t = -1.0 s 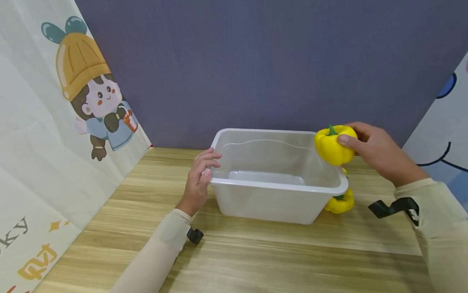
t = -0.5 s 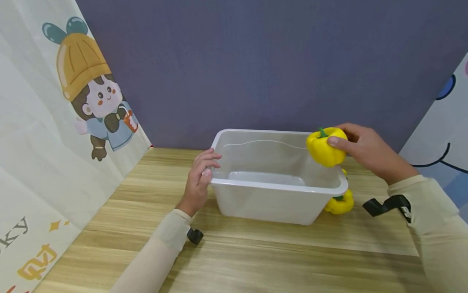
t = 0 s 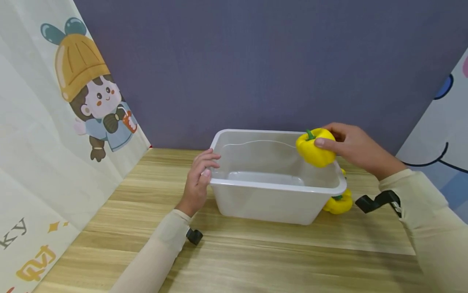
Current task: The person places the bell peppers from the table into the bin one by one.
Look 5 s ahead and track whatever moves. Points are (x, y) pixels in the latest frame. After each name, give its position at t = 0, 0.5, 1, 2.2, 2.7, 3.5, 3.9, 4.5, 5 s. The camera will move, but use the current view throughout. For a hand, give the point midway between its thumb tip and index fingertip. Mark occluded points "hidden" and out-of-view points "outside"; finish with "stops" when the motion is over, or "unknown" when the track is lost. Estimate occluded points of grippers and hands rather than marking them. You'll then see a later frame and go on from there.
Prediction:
yellow bell pepper: (316, 148) (306, 149) (301, 148) (293, 140) (289, 139) (280, 139) (277, 140) (275, 141) (274, 144)
right hand: (320, 138) (309, 140) (302, 138) (293, 132) (290, 130) (279, 131) (276, 132) (274, 134) (274, 137)

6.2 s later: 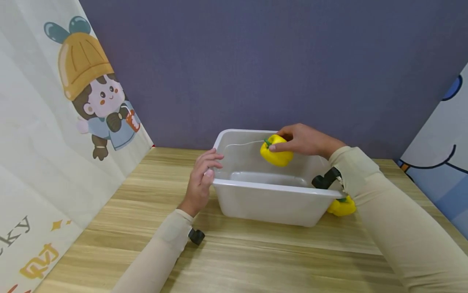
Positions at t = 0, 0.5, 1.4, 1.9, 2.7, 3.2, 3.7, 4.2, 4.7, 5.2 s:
yellow bell pepper: (276, 151) (252, 180) stops
right hand: (275, 146) (277, 141) (280, 141) (286, 137) (294, 133) (297, 137) (303, 137) (310, 135) (320, 139) (327, 139)

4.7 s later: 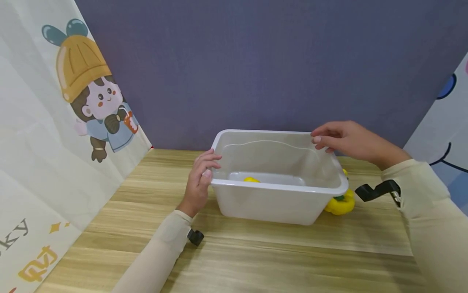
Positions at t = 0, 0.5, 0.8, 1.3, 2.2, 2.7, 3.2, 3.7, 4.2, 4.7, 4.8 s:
right hand: (317, 137) (324, 137) (331, 137) (339, 140) (350, 152) (353, 156) (356, 159) (356, 161) (356, 163) (355, 169) (355, 171)

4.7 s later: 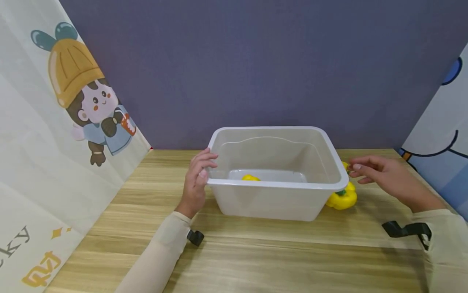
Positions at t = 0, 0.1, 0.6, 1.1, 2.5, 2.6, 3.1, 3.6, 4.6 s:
right hand: (358, 164) (358, 166) (355, 174) (352, 181) (345, 193) (346, 193) (346, 193) (345, 200) (346, 199)

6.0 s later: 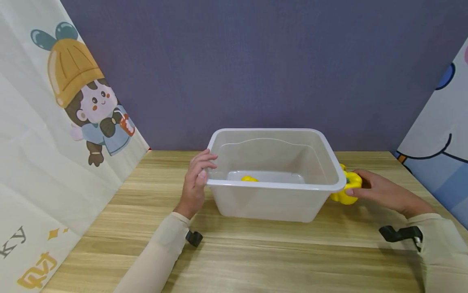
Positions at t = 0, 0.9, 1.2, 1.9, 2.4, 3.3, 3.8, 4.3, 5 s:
yellow bell pepper: (347, 188) (352, 185) (352, 184) (356, 180) (357, 178) (363, 173) (367, 171) (369, 169) (370, 166)
right hand: (350, 184) (353, 180) (354, 179) (358, 176) (362, 173) (370, 169) (375, 166) (377, 163) (378, 162)

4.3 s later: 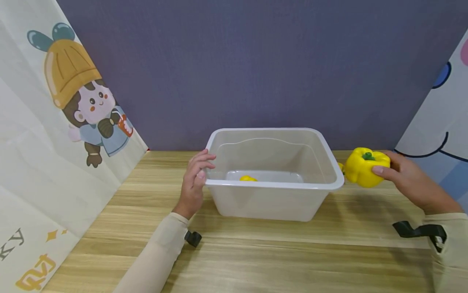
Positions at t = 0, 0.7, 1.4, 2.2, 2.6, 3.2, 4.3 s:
yellow bell pepper: (367, 168) (368, 165) (368, 163) (366, 161) (364, 159) (363, 154) (353, 145)
right hand: (374, 162) (376, 161) (375, 160) (374, 159) (372, 157) (371, 152) (361, 140)

